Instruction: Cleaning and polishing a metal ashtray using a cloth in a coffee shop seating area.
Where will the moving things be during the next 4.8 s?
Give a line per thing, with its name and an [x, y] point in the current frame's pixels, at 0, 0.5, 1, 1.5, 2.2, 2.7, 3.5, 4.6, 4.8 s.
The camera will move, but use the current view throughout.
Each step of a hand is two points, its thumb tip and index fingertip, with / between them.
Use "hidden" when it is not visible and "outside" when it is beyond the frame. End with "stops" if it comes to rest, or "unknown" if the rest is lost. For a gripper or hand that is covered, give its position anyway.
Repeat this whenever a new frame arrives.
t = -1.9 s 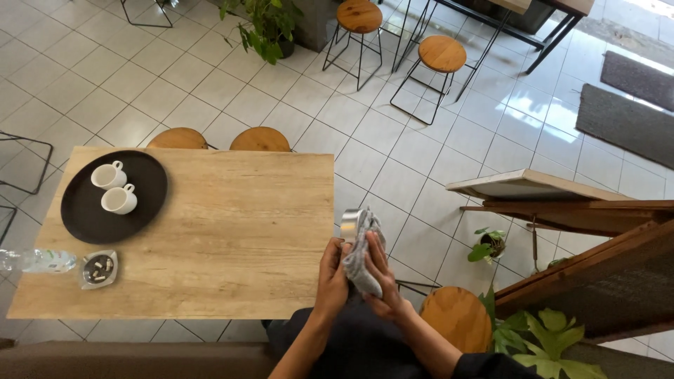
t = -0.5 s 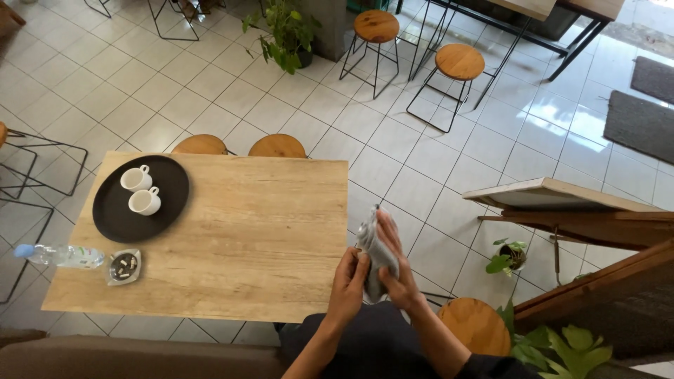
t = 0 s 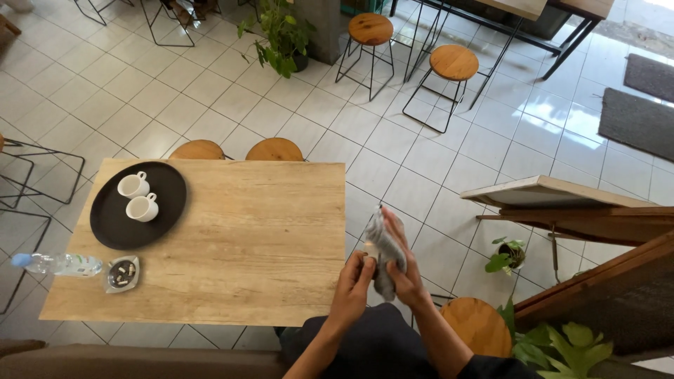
round metal ashtray: [371, 251] [369, 249] [369, 245] [365, 247] [354, 235] [358, 238] [370, 245] [373, 247] [365, 238]
gray cleaning cloth: [385, 253] [385, 248] [384, 250] [379, 254] [366, 262] [373, 259] [387, 247] [389, 254] [380, 263]
left hand: [371, 262]/[376, 260] [370, 260]/[376, 265] [369, 259]/[374, 260] [365, 258]/[371, 261] [357, 262]/[361, 251] [363, 260]/[368, 254] [370, 256]/[375, 268] [375, 259]/[380, 269] [368, 261]/[374, 267]
right hand: [382, 264]/[382, 224] [382, 260]/[383, 220] [382, 258]/[384, 219] [377, 262]/[378, 223] [366, 282]/[364, 243] [371, 275]/[371, 240] [382, 250]/[382, 216] [387, 259]/[388, 221] [376, 288]/[382, 250]

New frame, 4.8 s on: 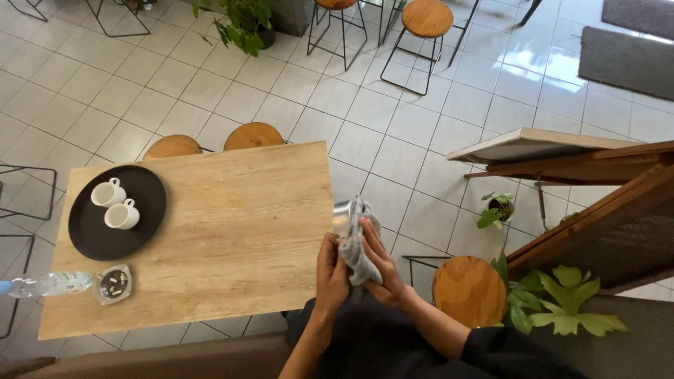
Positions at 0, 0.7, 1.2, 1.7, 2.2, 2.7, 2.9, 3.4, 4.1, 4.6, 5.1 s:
round metal ashtray: [341, 221] [353, 234] [344, 236] [341, 234] [340, 234] [334, 228] [337, 229] [344, 232] [333, 224] [336, 230] [340, 236]
gray cleaning cloth: [358, 245] [371, 238] [365, 239] [363, 235] [363, 236] [355, 237] [355, 234] [363, 237] [352, 239] [349, 236] [357, 239]
left hand: [347, 244]/[353, 250] [354, 251]/[358, 258] [343, 249]/[350, 259] [338, 249]/[347, 254] [337, 248]/[344, 257] [332, 246]/[340, 253] [339, 247]/[344, 250] [347, 248]/[351, 257] [339, 247]/[346, 249] [336, 251]/[340, 253] [339, 249]/[347, 248]
right hand: [358, 270]/[359, 232] [366, 255]/[368, 211] [360, 257]/[357, 214] [359, 254]/[357, 211] [358, 252]/[356, 215] [352, 253]/[350, 214] [353, 253]/[348, 210] [359, 246]/[355, 204] [352, 264]/[347, 230] [352, 262]/[343, 223] [355, 249]/[349, 212]

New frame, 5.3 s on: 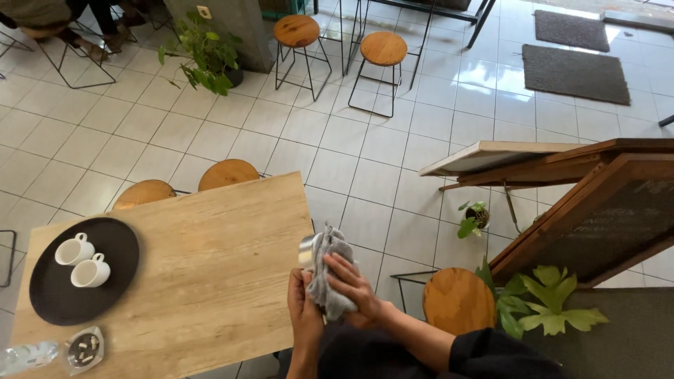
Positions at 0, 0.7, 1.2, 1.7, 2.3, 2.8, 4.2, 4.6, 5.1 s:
round metal ashtray: [307, 255] hidden hidden [333, 273] [340, 267] [336, 276] hidden [318, 251] [310, 255]
gray cleaning cloth: [330, 274] [341, 269] [346, 271] [349, 265] [357, 266] [352, 273] [335, 263] [337, 267] [334, 270]
left hand: [310, 278]/[319, 278] [330, 283]/[336, 275] [336, 293]/[337, 275] [339, 288]/[343, 280] [344, 291]/[344, 295] [343, 296]/[348, 291] [321, 277]/[327, 267] [320, 280]/[327, 274] [313, 276]/[326, 273]
right hand: [332, 297]/[324, 270] [340, 279]/[330, 260] [345, 283]/[332, 267] [346, 273]/[336, 257] [347, 263]/[341, 249] [347, 275]/[340, 262] [334, 283]/[320, 268] [338, 290]/[329, 267] [336, 289]/[327, 267]

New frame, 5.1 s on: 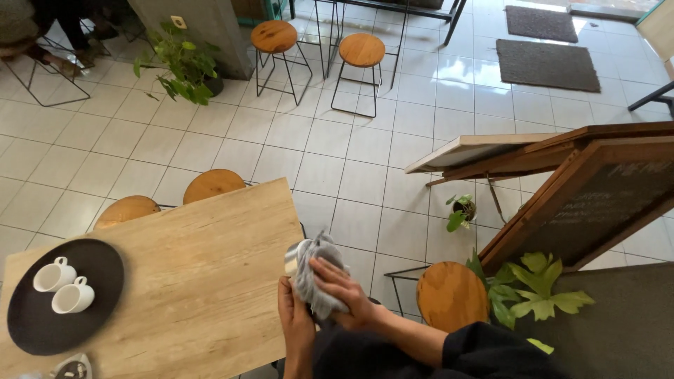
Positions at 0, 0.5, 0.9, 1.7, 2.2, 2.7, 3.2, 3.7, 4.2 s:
round metal ashtray: [293, 262] [296, 261] [306, 269] hidden hidden hidden hidden hidden hidden
left hand: [297, 284]/[310, 280] [303, 289]/[305, 284] [305, 284]/[315, 285] [313, 293]/[308, 272] [313, 293]/[311, 276] [313, 295]/[311, 276] [313, 295]/[310, 278] [309, 291]/[307, 273] [308, 290]/[310, 276]
right hand: [322, 295]/[311, 274] [324, 297]/[312, 271] [326, 281]/[316, 252] [320, 293]/[304, 272] [322, 292]/[305, 271] [322, 296]/[304, 274] [324, 299]/[307, 277] [323, 297]/[308, 271] [325, 295]/[309, 269]

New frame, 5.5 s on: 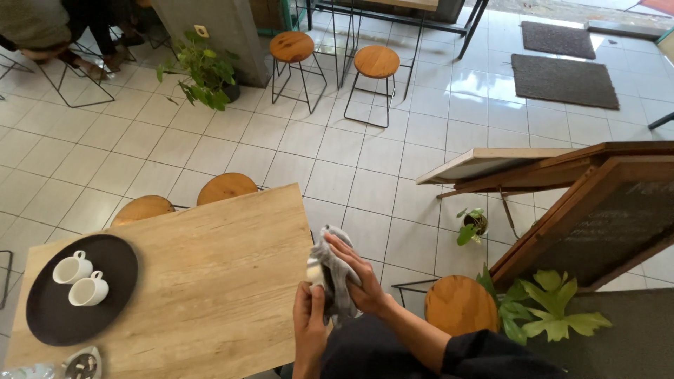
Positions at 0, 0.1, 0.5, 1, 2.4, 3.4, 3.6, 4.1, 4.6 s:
left hand: [318, 290]/[323, 293] [313, 288]/[322, 292] [325, 290]/[333, 287] [327, 291]/[333, 285] [324, 290]/[323, 270] [331, 296]/[332, 275] [333, 294]/[338, 275] [329, 294]/[333, 276] [330, 295]/[331, 278]
right hand: [335, 278]/[324, 253] [338, 288]/[327, 257] [338, 274]/[329, 248] [341, 277]/[327, 250] [336, 293]/[322, 267] [345, 304]/[333, 272] [349, 288]/[339, 254] [344, 291]/[332, 262] [343, 295]/[329, 264]

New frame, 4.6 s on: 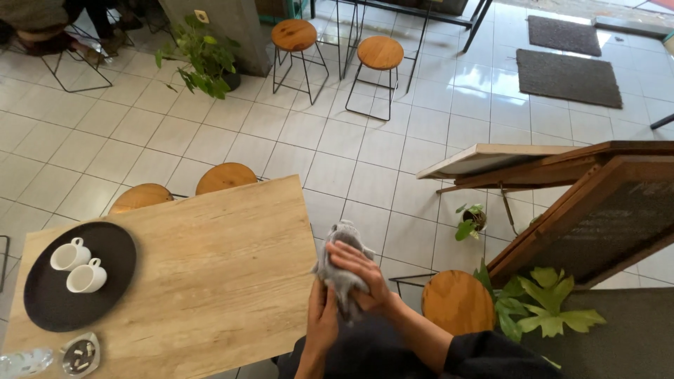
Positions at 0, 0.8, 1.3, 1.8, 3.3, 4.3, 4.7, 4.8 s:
round metal ashtray: [320, 271] [311, 269] [309, 263] [310, 261] [320, 269] [303, 257] [310, 270] [310, 262]
gray cleaning cloth: [341, 267] [339, 280] [337, 273] [339, 271] [342, 262] [327, 258] stops
left hand: [331, 286]/[332, 269] [316, 287]/[325, 273] [315, 281]/[324, 265] [313, 279]/[322, 263] [323, 284]/[331, 268] [305, 275]/[312, 257] [317, 278]/[320, 260] [316, 277]/[324, 264]
right hand: [344, 287]/[331, 255] [346, 305]/[332, 271] [347, 294]/[335, 261] [345, 291]/[334, 259] [345, 280]/[333, 249] [328, 269]/[315, 239] [329, 277]/[317, 246] [333, 273]/[322, 240]

